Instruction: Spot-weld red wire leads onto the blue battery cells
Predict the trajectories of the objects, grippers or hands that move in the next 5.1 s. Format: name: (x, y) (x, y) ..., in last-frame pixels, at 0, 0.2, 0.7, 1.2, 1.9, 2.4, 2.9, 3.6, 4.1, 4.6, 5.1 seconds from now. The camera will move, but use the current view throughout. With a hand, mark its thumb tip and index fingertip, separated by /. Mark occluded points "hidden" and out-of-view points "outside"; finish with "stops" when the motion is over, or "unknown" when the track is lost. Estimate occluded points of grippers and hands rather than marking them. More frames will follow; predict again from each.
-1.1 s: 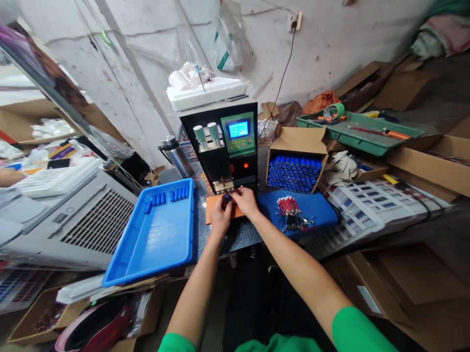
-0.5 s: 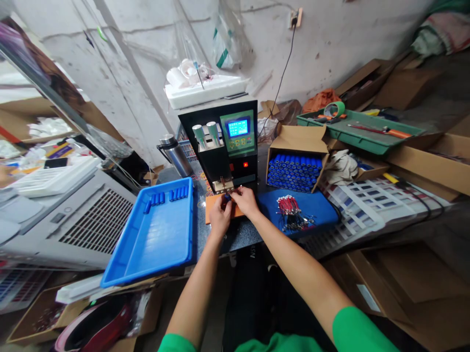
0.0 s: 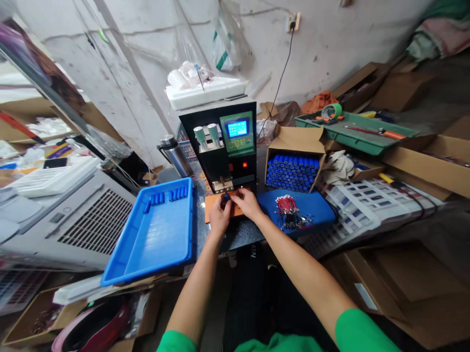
left hand: (230, 201)/(229, 195) (229, 201)/(229, 196) (222, 203)/(223, 199) (228, 209)/(230, 211) (233, 211)/(234, 199) (229, 202)/(229, 199) stops

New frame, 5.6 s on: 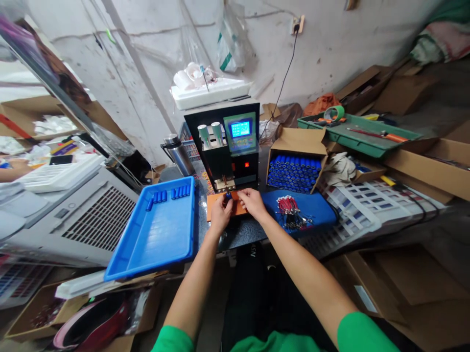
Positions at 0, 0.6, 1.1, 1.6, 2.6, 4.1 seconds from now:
blue battery cell: (227, 198) (251, 188) (272, 156) hidden hidden hidden
left hand: (232, 199)/(233, 198) (253, 191)/(251, 183) (273, 158)/(275, 150) (269, 161)/(276, 148) (260, 218)/(261, 219) (253, 215)/(253, 209)
right hand: (237, 191)/(239, 195) (325, 182)/(323, 190) (319, 186)/(316, 193) (318, 188)/(315, 194) (293, 192)/(291, 195) (262, 195)/(264, 197)

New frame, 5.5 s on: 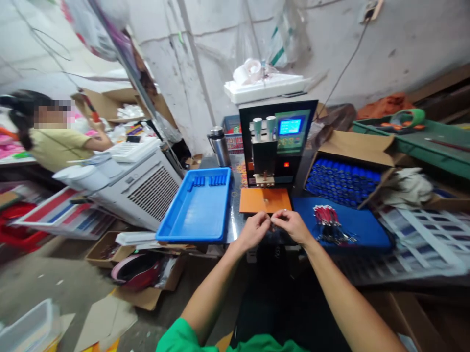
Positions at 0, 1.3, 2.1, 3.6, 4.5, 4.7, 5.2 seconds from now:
blue battery cell: (190, 186) hidden (258, 192) stops
red wire lead: (270, 218) (284, 219) (288, 204) (267, 184) (266, 184) (267, 186) (268, 190)
right hand: (270, 219)/(272, 220) (283, 217)/(283, 220) (287, 201)/(287, 205) (267, 184)/(266, 186) (266, 183)/(265, 186) (268, 188)/(269, 190) (268, 191)/(272, 197)

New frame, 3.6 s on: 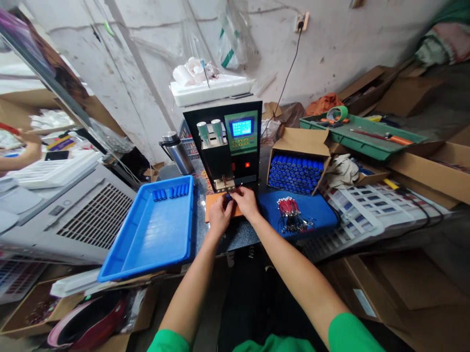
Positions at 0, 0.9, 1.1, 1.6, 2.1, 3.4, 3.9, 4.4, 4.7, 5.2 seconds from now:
red wire lead: (231, 192) (231, 192) (231, 193) (233, 198) (237, 197) (239, 198) (240, 199) (239, 197) (240, 197) (232, 193)
left hand: (232, 201)/(230, 195) (232, 201)/(231, 195) (233, 201)/(231, 197) (233, 201)/(232, 199) (230, 214)/(231, 212) (232, 211)/(236, 197) (231, 203)/(230, 199) (235, 200)/(234, 201) (234, 199)/(234, 196) (232, 200)/(232, 194)
right hand: (231, 191)/(231, 194) (230, 191)/(231, 194) (233, 195)/(234, 197) (233, 199)/(238, 204) (234, 196)/(240, 203) (240, 198)/(240, 201) (239, 195)/(242, 200) (240, 194)/(241, 198) (239, 193)/(241, 197) (232, 191)/(233, 196)

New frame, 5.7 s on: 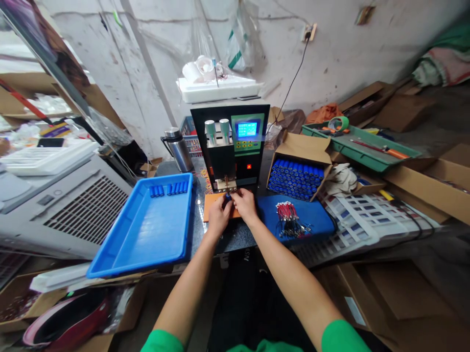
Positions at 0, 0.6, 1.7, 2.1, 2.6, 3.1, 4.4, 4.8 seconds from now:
blue battery cell: (226, 198) (227, 199) (226, 201) (225, 201) (228, 200) (274, 164) hidden hidden
left hand: (231, 200)/(232, 195) (231, 201)/(232, 195) (232, 201)/(233, 196) (232, 200)/(232, 193) (231, 202)/(231, 199) (272, 170)/(276, 161) (271, 215)/(273, 210) (256, 220)/(256, 221)
right hand: (232, 191)/(233, 196) (231, 191)/(233, 196) (231, 192)/(233, 197) (231, 192)/(233, 197) (278, 192)/(277, 195) (314, 199)/(310, 203) (311, 200)/(308, 203) (296, 198)/(297, 203)

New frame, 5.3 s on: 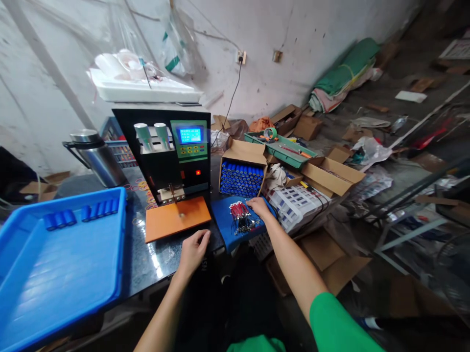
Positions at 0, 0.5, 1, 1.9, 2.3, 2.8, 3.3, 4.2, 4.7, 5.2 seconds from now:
blue battery cell: (50, 222) (50, 222) (50, 222) (50, 222) (63, 221) (80, 220) (99, 219) (146, 210) (150, 207) (153, 210)
red wire lead: hidden (248, 196) (209, 223) (206, 224) (188, 226) (190, 223) (191, 220) stops
left hand: (209, 233)/(211, 233) (208, 232)/(209, 227) (206, 230)/(208, 228) (125, 240)/(129, 244) (68, 229)/(45, 231) (72, 233)/(53, 234) (118, 212)/(114, 219) (161, 207)/(152, 207) (162, 207)/(154, 206) (167, 209)/(156, 208)
right hand: (245, 201)/(248, 206) (250, 188)/(249, 192) (209, 212)/(210, 218) (200, 225)/(203, 227) (186, 223)/(189, 227) (186, 221)/(190, 225) (190, 218)/(190, 222) stops

